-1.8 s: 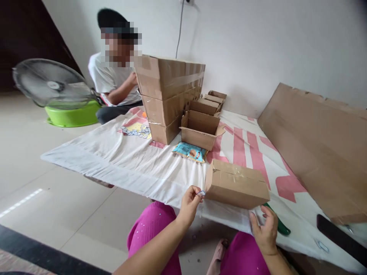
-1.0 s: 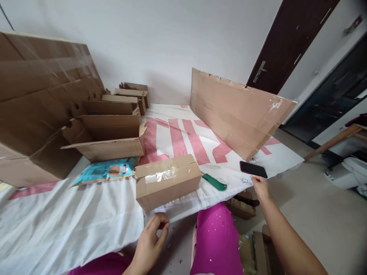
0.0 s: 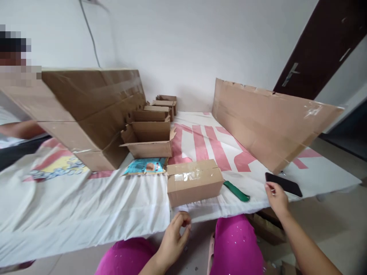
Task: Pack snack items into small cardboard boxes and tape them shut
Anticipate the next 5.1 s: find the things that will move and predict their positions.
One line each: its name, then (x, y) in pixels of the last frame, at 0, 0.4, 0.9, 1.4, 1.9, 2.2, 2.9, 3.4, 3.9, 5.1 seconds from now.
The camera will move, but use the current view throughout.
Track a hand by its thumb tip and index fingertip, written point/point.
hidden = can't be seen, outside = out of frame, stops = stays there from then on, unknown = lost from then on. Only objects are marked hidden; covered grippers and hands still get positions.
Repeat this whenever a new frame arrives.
small cardboard box with notched flaps: (194, 182) (197, 181) (193, 184) (198, 183) (198, 183) (198, 182) (197, 191) (194, 190) (197, 183) (192, 184)
green utility knife: (236, 191) (230, 188) (184, 175) (186, 172) (232, 164) (235, 183) (247, 194) stops
left hand: (189, 224)/(191, 226) (179, 204)/(183, 190) (180, 201)/(184, 188) (180, 201)/(185, 188) (178, 201)/(184, 188) (178, 202)/(184, 188) (162, 204)/(172, 196) (168, 199)/(174, 197) (168, 198)/(174, 194) (169, 202)/(160, 185)
right hand: (265, 186)/(266, 183) (232, 187)/(231, 185) (195, 175)/(187, 169) (191, 170)/(191, 170) (236, 164)/(232, 163) (235, 180)/(233, 180) (225, 196)/(215, 192) (211, 194)/(202, 189) (211, 179)/(211, 165) (204, 179)/(207, 164)

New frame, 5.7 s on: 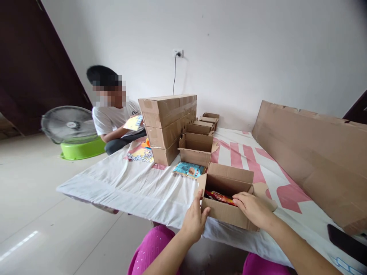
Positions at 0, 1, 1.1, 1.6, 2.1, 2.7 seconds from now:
small cardboard box with notched flaps: (229, 199) (242, 205) (246, 209) (238, 218) (235, 221) (236, 226)
red snack packet: (220, 198) (220, 198) (220, 198) (223, 219) (223, 218) (222, 220)
left hand: (206, 208)/(201, 190) (192, 211)/(188, 205) (196, 215)/(193, 209) (204, 234)/(204, 229) (202, 236)/(205, 231) (203, 240)/(205, 233)
right hand: (234, 197)/(231, 198) (235, 254)/(230, 239) (236, 240)/(235, 219) (229, 230)/(230, 212) (239, 228)/(229, 211) (234, 228)/(230, 217)

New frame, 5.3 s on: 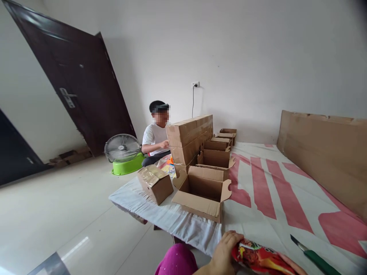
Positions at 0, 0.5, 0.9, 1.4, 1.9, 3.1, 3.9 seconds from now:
small cardboard box with notched flaps: (202, 192) (202, 192) (202, 192) (202, 192) (202, 192) (210, 177) (217, 173)
red snack packet: (261, 258) (271, 165) (263, 246) (195, 216) (200, 215) (207, 199) (217, 192)
left hand: (246, 264)/(246, 237) (258, 165)/(252, 160) (239, 239)/(237, 228) (182, 216)/(177, 209) (190, 217)/(185, 207) (204, 208)/(201, 195) (214, 199)/(214, 187)

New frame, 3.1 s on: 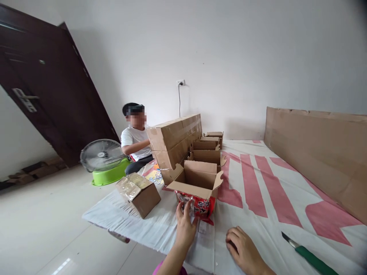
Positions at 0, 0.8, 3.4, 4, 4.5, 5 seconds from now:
small cardboard box with notched flaps: (198, 183) (206, 177) (209, 186) (206, 173) (202, 169) (202, 169)
red snack packet: (196, 207) (207, 198) hidden (201, 190) (197, 183) (197, 183)
small heavily taped cardboard box: (138, 194) (138, 194) (138, 194) (138, 194) (138, 194) (161, 203)
left hand: (193, 217)/(190, 203) (204, 205)/(203, 192) unknown
right hand: (229, 243)/(227, 247) (230, 243)/(228, 246) (241, 157)/(240, 155) (233, 236)/(230, 235) (232, 236)/(230, 239) (232, 234)/(230, 238)

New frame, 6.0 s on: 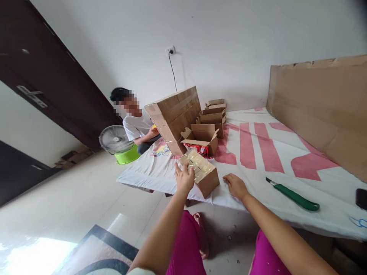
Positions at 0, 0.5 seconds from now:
right hand: (228, 181)/(222, 180) (228, 191)/(225, 193)

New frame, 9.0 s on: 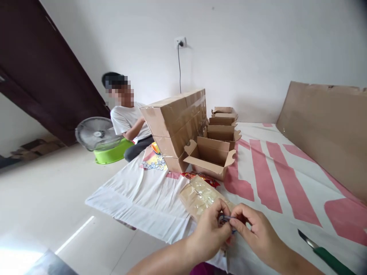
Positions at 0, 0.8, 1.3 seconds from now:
small heavily taped cardboard box: (204, 202) (204, 202) (207, 212)
left hand: (236, 226)/(227, 218) (162, 157)/(160, 157) (177, 187)/(181, 182)

